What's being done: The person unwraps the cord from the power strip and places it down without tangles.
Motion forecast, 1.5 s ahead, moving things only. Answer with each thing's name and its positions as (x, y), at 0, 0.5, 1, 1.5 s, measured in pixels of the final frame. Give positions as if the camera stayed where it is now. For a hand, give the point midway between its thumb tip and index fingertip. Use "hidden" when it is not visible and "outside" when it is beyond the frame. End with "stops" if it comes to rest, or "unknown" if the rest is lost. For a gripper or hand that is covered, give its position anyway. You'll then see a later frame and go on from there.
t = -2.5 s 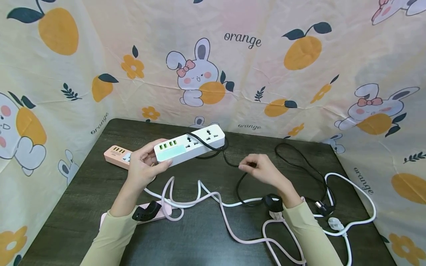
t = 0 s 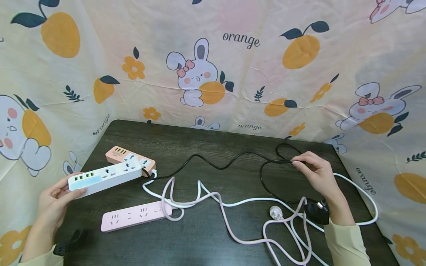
white power strip with green USB ports: (105, 177) (105, 186) (108, 191) (111, 192)
black power cord: (270, 160) (264, 165) (256, 173) (250, 179)
left hand: (82, 182) (81, 189) (89, 197) (87, 203)
right hand: (295, 163) (281, 165) (268, 173) (255, 180)

